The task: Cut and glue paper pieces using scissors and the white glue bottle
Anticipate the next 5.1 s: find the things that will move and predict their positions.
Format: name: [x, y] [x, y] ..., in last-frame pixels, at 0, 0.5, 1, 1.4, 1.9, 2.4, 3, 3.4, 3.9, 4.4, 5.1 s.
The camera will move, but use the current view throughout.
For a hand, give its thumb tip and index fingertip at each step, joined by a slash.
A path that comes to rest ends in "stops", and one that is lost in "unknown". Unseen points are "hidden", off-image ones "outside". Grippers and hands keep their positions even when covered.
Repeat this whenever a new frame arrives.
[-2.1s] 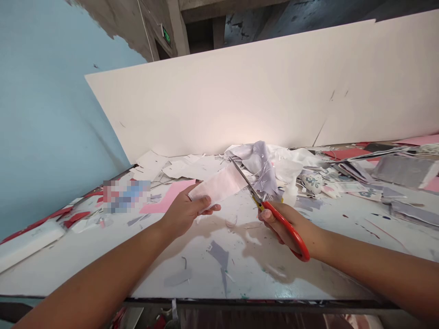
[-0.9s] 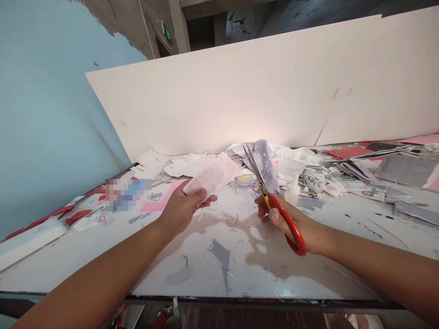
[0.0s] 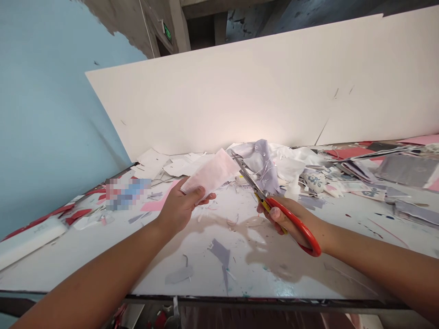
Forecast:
right hand: [269, 209]/[272, 222] [267, 209]/[273, 222] [266, 210]/[271, 222] [267, 207]/[269, 221] [267, 208]/[275, 222] [267, 207]/[272, 222] [268, 211]/[260, 213] [268, 211]/[260, 217] [268, 210]/[261, 220] [268, 211]/[263, 220] [265, 210]/[267, 221]

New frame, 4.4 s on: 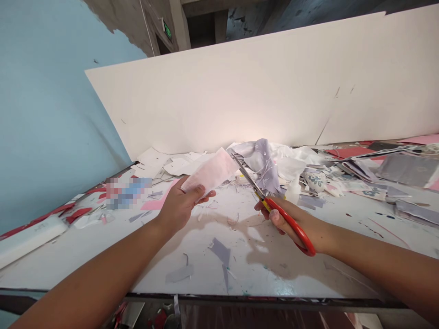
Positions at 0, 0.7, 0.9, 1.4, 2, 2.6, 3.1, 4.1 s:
pale pink paper strip: [211, 174] [212, 175] [212, 175] [212, 175] [210, 174] [212, 175] [213, 176] [216, 181]
right hand: [268, 210]/[263, 219] [265, 209]/[267, 220] [265, 208]/[270, 222] [265, 208]/[272, 223] [264, 209]/[279, 225] [266, 213]/[271, 226] [266, 211]/[267, 226] [261, 211]/[279, 221]

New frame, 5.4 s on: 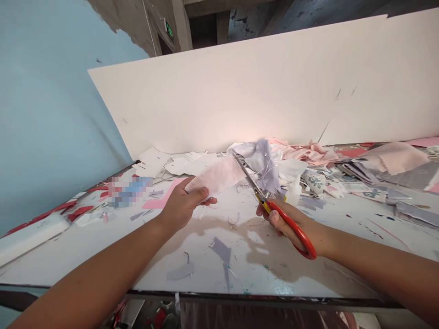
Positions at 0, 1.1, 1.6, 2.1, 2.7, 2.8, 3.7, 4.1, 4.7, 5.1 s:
red and yellow handled scissors: [268, 203] [271, 199] [265, 191] [252, 191] [255, 191] [255, 190] [251, 204] stops
pale pink paper strip: [215, 177] [227, 194] [234, 212] [219, 198] [221, 191] [221, 189] [187, 166] [187, 167] [195, 171] [196, 171]
left hand: [210, 188]/[207, 184] [215, 199]/[214, 186] [217, 207]/[220, 190] [223, 206]/[219, 219] [226, 209]/[226, 209] [224, 208]/[225, 208] [199, 178]/[197, 180] [200, 178]/[199, 179] [209, 183]/[209, 185] [210, 185]/[210, 189]
right hand: [267, 210]/[263, 223] [275, 204]/[269, 218] [255, 218]/[264, 218] [234, 208]/[241, 208] [236, 209]/[246, 207] [238, 209]/[246, 206] [249, 220]/[254, 224] [250, 211]/[260, 226] [248, 213]/[257, 228] [246, 214]/[259, 227]

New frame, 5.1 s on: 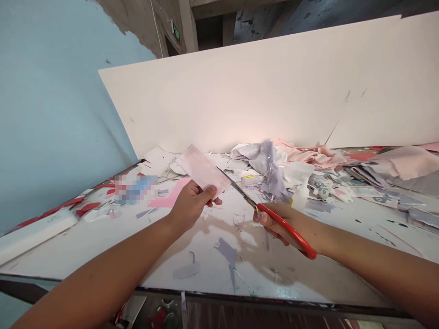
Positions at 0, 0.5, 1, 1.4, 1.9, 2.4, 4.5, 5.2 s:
pale pink paper strip: [203, 171] [203, 172] [201, 173] [205, 175] [206, 177] [206, 178] hidden [220, 191]
left hand: [217, 185]/[217, 189] [217, 186]/[219, 191] [216, 185]/[218, 190] [219, 188]/[222, 197] [222, 192]/[225, 203] [220, 192]/[221, 203] unknown
right hand: [255, 215]/[267, 229] [251, 217]/[270, 228] [252, 217]/[265, 228] [254, 221]/[271, 234] [253, 221]/[269, 233] [249, 221]/[268, 232] [251, 229]/[262, 235] [251, 223]/[265, 234]

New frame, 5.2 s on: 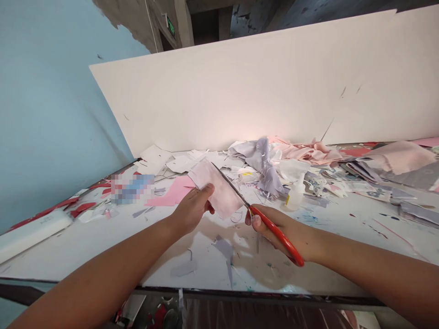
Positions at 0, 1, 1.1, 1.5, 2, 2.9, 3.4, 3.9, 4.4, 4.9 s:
red and yellow handled scissors: [251, 208] [251, 209] [251, 209] [251, 209] [250, 209] [272, 186] [277, 182] [278, 181] [285, 180] [284, 178]
pale pink paper strip: [216, 188] [221, 194] [221, 194] [223, 198] [224, 199] [229, 229] [233, 217] [232, 213] [232, 213] [230, 203]
left hand: [211, 185]/[207, 210] [216, 189]/[216, 209] [216, 189]/[217, 209] [219, 191]/[216, 214] [220, 191]/[224, 209] [232, 226]/[236, 223] [223, 225]/[224, 219] [226, 208]/[219, 208] [224, 204]/[214, 206] [220, 197]/[211, 194]
right hand: [246, 219]/[261, 231] [249, 225]/[262, 233] [249, 224]/[262, 233] [244, 223]/[263, 229] [243, 217]/[261, 230] [249, 207]/[260, 202] [251, 204]/[265, 198] [252, 203]/[263, 198] [255, 200]/[267, 199] [254, 199]/[267, 197]

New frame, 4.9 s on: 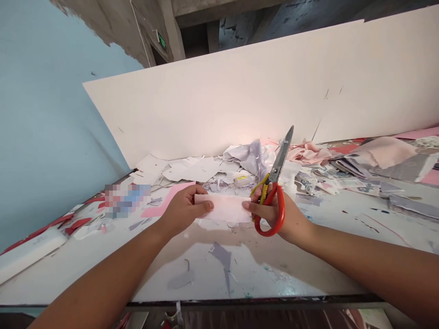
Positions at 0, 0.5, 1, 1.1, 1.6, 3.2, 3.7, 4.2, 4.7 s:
red and yellow handled scissors: [273, 181] [269, 181] [263, 183] [263, 184] [270, 181] hidden [252, 197] stops
pale pink paper strip: [224, 208] [211, 191] [212, 190] [213, 192] [225, 202] [199, 173] [192, 168] [199, 173] [198, 174]
left hand: [214, 203]/[205, 201] [202, 189]/[195, 189] [203, 190]/[195, 189] [204, 191]/[197, 190] [210, 196]/[204, 188] [194, 182]/[194, 181] [187, 179]/[187, 177] [192, 183]/[194, 182] [191, 182]/[193, 183]

